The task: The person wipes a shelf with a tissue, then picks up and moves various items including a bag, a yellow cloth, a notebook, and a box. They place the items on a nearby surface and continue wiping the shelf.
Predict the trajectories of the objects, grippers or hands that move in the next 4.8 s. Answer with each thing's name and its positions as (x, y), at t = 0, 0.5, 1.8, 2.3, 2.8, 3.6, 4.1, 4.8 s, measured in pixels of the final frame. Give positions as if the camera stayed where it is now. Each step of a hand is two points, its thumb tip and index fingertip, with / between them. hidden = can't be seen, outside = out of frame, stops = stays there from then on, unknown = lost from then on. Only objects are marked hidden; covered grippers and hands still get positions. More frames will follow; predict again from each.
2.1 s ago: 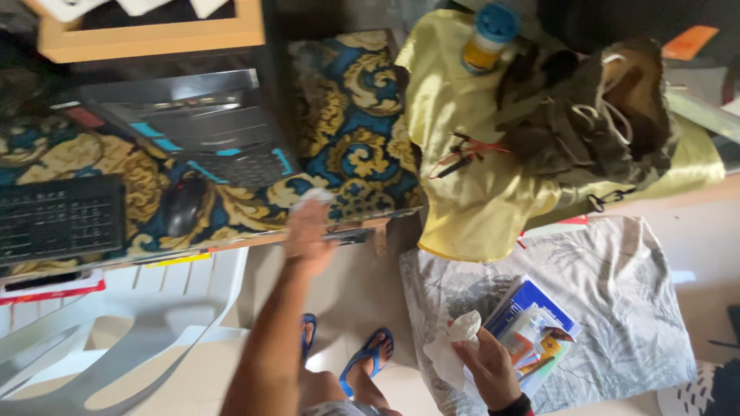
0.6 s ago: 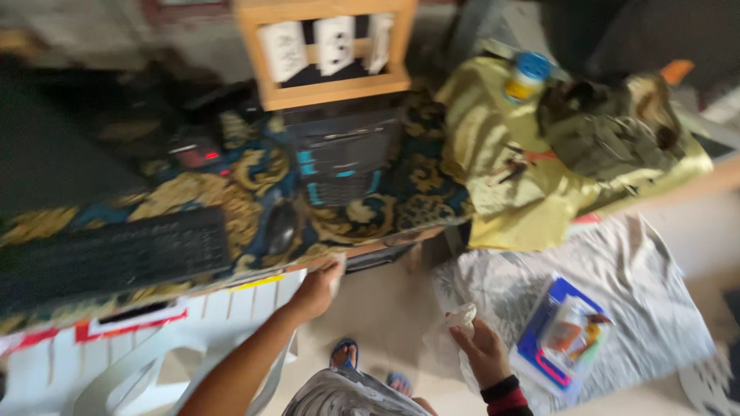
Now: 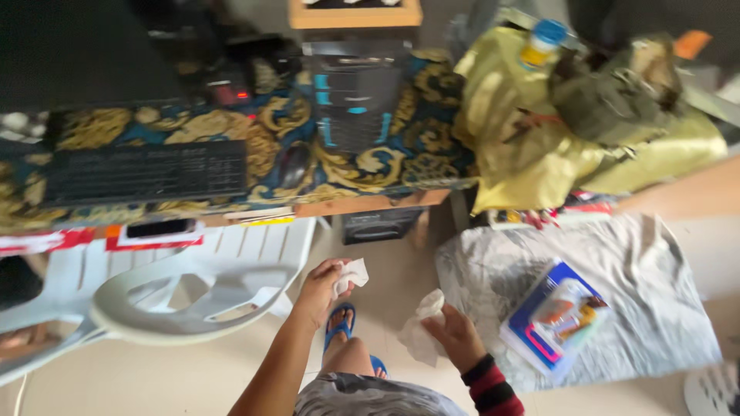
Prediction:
small white wiping tissue: (353, 274) (428, 223) hidden hidden hidden hidden hidden hidden
large crumpled white tissue: (423, 326) (425, 242) (460, 159) stops
olive drawstring bag: (615, 97) (615, 97) (653, 129) (694, 131) outside outside (657, 338) (661, 343)
left hand: (341, 265)/(349, 259) (419, 236)/(422, 224) (644, 106)/(620, 88) (700, 80)/(685, 81) outside outside (631, 323)/(630, 319) (718, 309)/(718, 302)
right hand: (425, 319)/(422, 305) (432, 239)/(438, 231) (650, 182)/(652, 192) (701, 180)/(688, 174) outside outside (676, 374)/(678, 375) (692, 349)/(703, 346)

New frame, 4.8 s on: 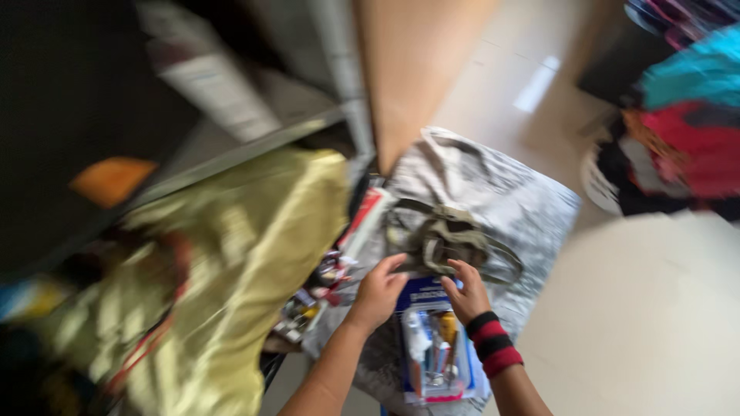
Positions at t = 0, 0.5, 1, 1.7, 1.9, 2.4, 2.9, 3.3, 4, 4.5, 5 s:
yellow canister with blue lid: (25, 300) (25, 300) (11, 297) (1, 322) outside outside outside (354, 358) (393, 278) (395, 262) (397, 262)
black headset with red cable: (145, 283) (145, 283) (149, 271) (172, 265) (167, 276) (187, 362) (407, 373) (542, 330) (532, 214) (508, 255) (508, 258)
left hand: (403, 276)/(404, 257) (40, 349)/(36, 332) (12, 323)/outside outside outside outside outside (366, 387)/(332, 339) (402, 291)/(381, 264) (403, 277)/(386, 252) (407, 292)/(385, 257)
right hand: (444, 280)/(450, 263) (298, 325)/(297, 305) (164, 280)/(185, 243) (195, 265)/(206, 244) (187, 278)/(188, 261) (223, 390)/(217, 356) outside/(459, 367) (573, 349)/(573, 321) (549, 242)/(560, 232) (521, 282)/(529, 276) (479, 308)/(483, 295)

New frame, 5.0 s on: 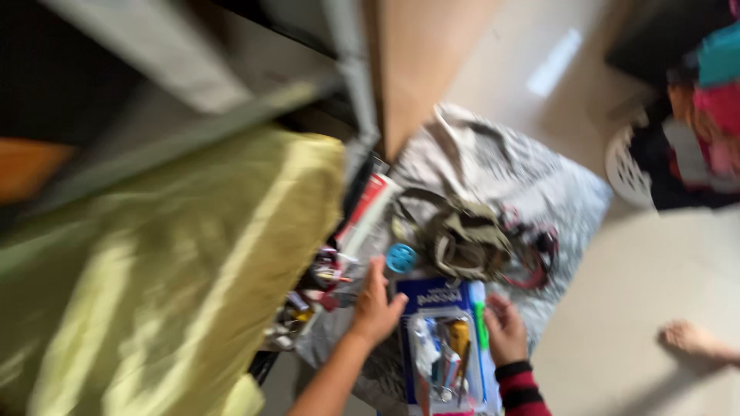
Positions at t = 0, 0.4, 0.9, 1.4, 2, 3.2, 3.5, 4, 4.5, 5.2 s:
small white wiping tissue: hidden hidden hidden hidden hidden outside outside outside (6, 413) (195, 194)
yellow satin cloth: (173, 283) (173, 283) (173, 283) (168, 265) (171, 404) outside outside outside outside outside
left hand: (405, 295)/(379, 253) outside/(170, 398) outside outside/(12, 414) outside outside outside outside outside (223, 279)/(221, 195)
right hand: (486, 310)/(492, 295) (300, 349)/(297, 329) (263, 299)/(286, 290) (235, 297)/(266, 293) outside outside outside outside outside outside

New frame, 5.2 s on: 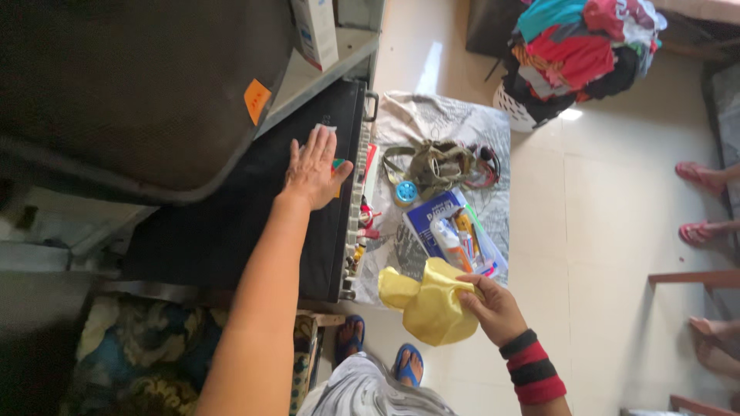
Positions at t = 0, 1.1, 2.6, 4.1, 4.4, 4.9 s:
small white wiping tissue: (325, 131) (331, 192) (289, 106) (342, 149) (356, 83) (354, 113)
yellow satin cloth: (434, 303) (425, 278) (396, 227) stops
left hand: (352, 168)/(331, 134) (352, 236)/(337, 196) (326, 135)/(291, 108) (368, 192)/(347, 147) (381, 126)/(362, 90) (382, 147)/(361, 111)
right hand: (464, 297)/(458, 284) (457, 262)/(454, 250) (365, 254)/(363, 232) (405, 265)/(406, 246) (408, 271)/(409, 252) (405, 279)/(407, 259)

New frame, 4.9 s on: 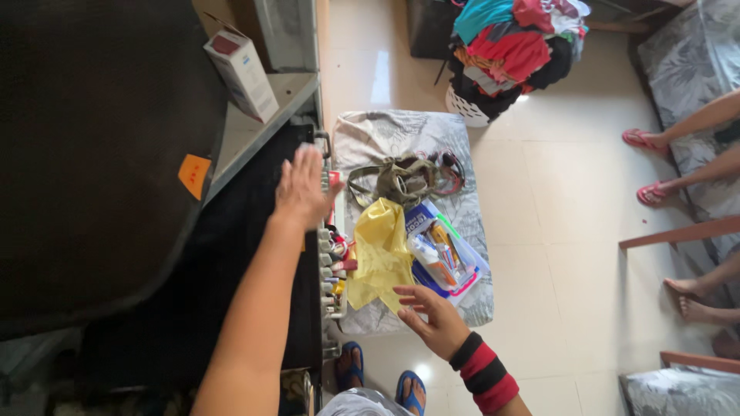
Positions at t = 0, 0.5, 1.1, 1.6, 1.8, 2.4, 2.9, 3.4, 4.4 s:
small white wiping tissue: (309, 150) (308, 181) (232, 329) (133, 350) (247, 314) (95, 335) (143, 284) (184, 284) (240, 186)
left hand: (345, 179)/(315, 146) (350, 220)/(317, 183) (304, 338)/(255, 317) (203, 331)/(154, 329) (298, 333)/(256, 316) (149, 328)/(98, 326) (193, 293)/(156, 271) (236, 311)/(197, 281) (277, 221)/(249, 187)
right hand: (399, 311)/(396, 288) (403, 323)/(398, 300) (411, 354)/(397, 333) (404, 352)/(391, 332) (382, 351)/(369, 331) (355, 329)/(345, 309) (365, 311)/(356, 290) (350, 309)/(341, 291) (379, 296)/(375, 277)

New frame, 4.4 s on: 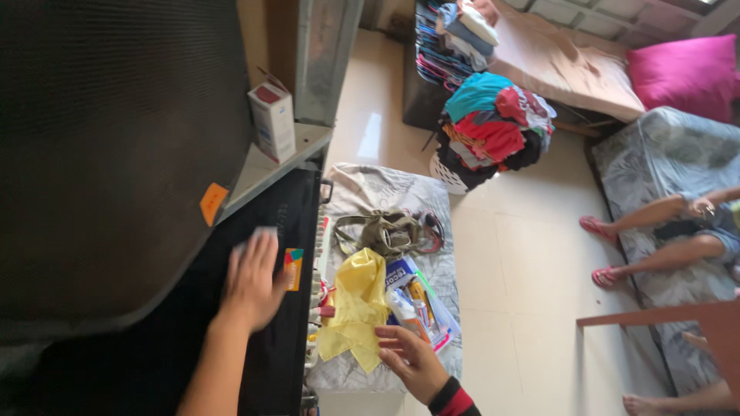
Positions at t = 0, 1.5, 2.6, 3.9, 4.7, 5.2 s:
small white wiping tissue: (264, 233) (324, 287) (319, 210) (295, 214) (305, 205) (322, 198)
left hand: (293, 269)/(271, 235) (354, 325)/(329, 289) (347, 262)/(322, 232) (330, 248)/(313, 208) (316, 237)/(303, 226) (322, 214)/(317, 209)
right hand: (380, 352)/(377, 333) (418, 357)/(410, 337) (429, 339)/(425, 321) (431, 316)/(426, 302) (438, 310)/(431, 297) (429, 305)/(423, 291)

